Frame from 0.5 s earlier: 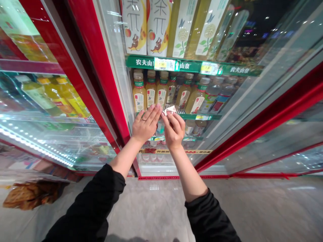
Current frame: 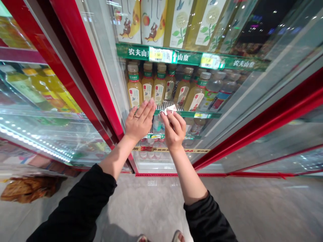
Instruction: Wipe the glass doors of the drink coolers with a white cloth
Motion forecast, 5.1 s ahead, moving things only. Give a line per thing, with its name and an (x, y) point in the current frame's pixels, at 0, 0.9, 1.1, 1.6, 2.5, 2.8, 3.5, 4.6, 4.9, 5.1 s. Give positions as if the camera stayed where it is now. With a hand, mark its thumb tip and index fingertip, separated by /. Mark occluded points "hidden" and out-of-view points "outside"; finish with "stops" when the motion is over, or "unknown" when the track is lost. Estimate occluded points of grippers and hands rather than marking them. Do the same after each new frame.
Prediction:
white cloth: (170, 110) (186, 118) (178, 111) (189, 111) (188, 122) (192, 112) (193, 120) (212, 119) (228, 121) (223, 117)
left hand: (150, 118)/(156, 104) (149, 118)/(156, 105) (148, 118)/(155, 105) (147, 118)/(154, 105) (166, 130)/(177, 119) (174, 123)/(187, 110) (175, 123)/(186, 110) (199, 127)/(214, 111) stops
right hand: (163, 122)/(160, 114) (184, 124)/(181, 117) (174, 120)/(170, 112) (186, 118)/(180, 110) (186, 130)/(181, 126) (188, 121)/(184, 116) (191, 128)/(186, 123) (210, 128)/(206, 121) (228, 126)/(223, 119) (220, 124)/(217, 117)

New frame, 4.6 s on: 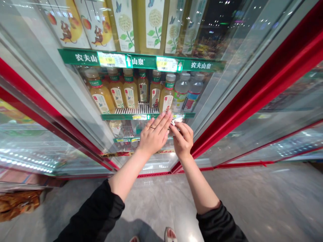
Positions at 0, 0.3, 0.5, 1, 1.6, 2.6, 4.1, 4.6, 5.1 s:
white cloth: (176, 122) (192, 123) (186, 120) (189, 117) (199, 121) (203, 127) (197, 128) stops
left hand: (166, 130)/(172, 116) (165, 128)/(172, 116) (166, 128)/(172, 116) (165, 129)/(171, 115) (166, 132)/(174, 116) (175, 132)/(187, 120) (163, 134)/(173, 134) (159, 135)/(166, 140) (159, 136)/(166, 139)
right hand: (175, 131)/(169, 125) (193, 128)/(187, 121) (185, 126)/(180, 120) (185, 124)/(180, 117) (202, 126)/(197, 116) (200, 130)/(206, 122) (196, 132)/(200, 126) (196, 130)/(194, 121) (196, 130)/(194, 122)

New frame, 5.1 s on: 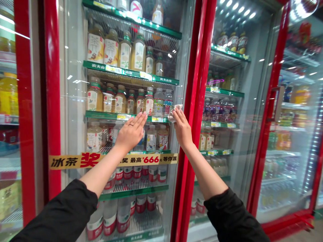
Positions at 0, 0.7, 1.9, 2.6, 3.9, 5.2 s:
white cloth: (175, 112) (163, 104) (155, 108) (149, 108) (132, 103) (100, 93)
left hand: (141, 128)/(147, 115) (141, 129)/(147, 115) (122, 131)/(127, 117) (118, 130)/(120, 115) (95, 131)/(102, 116) (69, 128)/(50, 110)
right hand: (176, 121)/(171, 107) (165, 116)/(157, 101) (160, 122)/(149, 109) (154, 121)/(143, 111) (137, 116)/(124, 105) (108, 107)/(91, 97)

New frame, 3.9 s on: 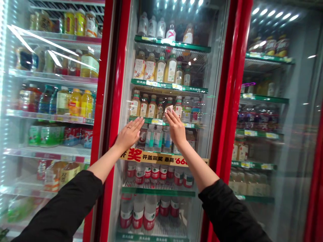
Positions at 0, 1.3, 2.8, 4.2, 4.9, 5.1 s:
white cloth: (169, 110) (146, 103) (123, 106) (123, 110) (116, 111) (128, 108)
left hand: (139, 131)/(146, 120) (122, 128)/(117, 114) (120, 129)/(115, 115) (115, 132)/(116, 120) stops
right hand: (172, 121)/(162, 112) (150, 113)/(139, 105) (127, 115)/(118, 111) (126, 118)/(118, 111) (119, 121)/(111, 115) (131, 119)/(124, 111)

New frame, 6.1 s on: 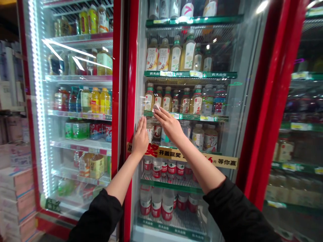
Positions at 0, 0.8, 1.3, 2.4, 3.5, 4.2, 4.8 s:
white cloth: (156, 109) (155, 106) (174, 98) (195, 105) (206, 104) (211, 112) (216, 117)
left hand: (144, 130)/(146, 117) (145, 130)/(145, 116) (160, 124)/(164, 110) (172, 127)/(170, 113) (175, 130)/(180, 114) (193, 127)/(199, 111) (198, 128)/(204, 114)
right hand: (161, 120)/(151, 113) (158, 118)/(149, 111) (179, 111)/(168, 102) (198, 118)/(189, 105) (207, 118)/(199, 104) (213, 125)/(205, 112) (221, 129)/(211, 115)

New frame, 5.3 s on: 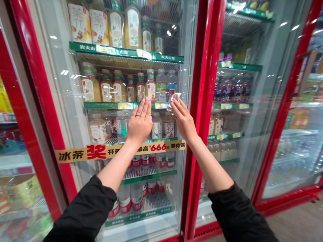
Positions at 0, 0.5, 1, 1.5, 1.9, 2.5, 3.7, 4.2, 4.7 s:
white cloth: (175, 100) (184, 106) (176, 112) (174, 116) (165, 108) (146, 114) (127, 113) (113, 108) (102, 99)
left hand: (150, 117)/(151, 100) (150, 117)/(151, 100) (149, 117)/(150, 100) (147, 119)/(150, 101) (139, 124)/(145, 106) (121, 132)/(119, 118) (109, 133)/(104, 117) (92, 134)/(87, 118) (86, 134)/(77, 119)
right hand: (179, 113)/(170, 99) (184, 117)/(179, 100) (180, 125)/(172, 108) (176, 128)/(169, 113) (168, 124)/(160, 107) (154, 129)/(140, 112) (135, 128)/(117, 113) (122, 126)/(103, 110) (113, 116)/(90, 99)

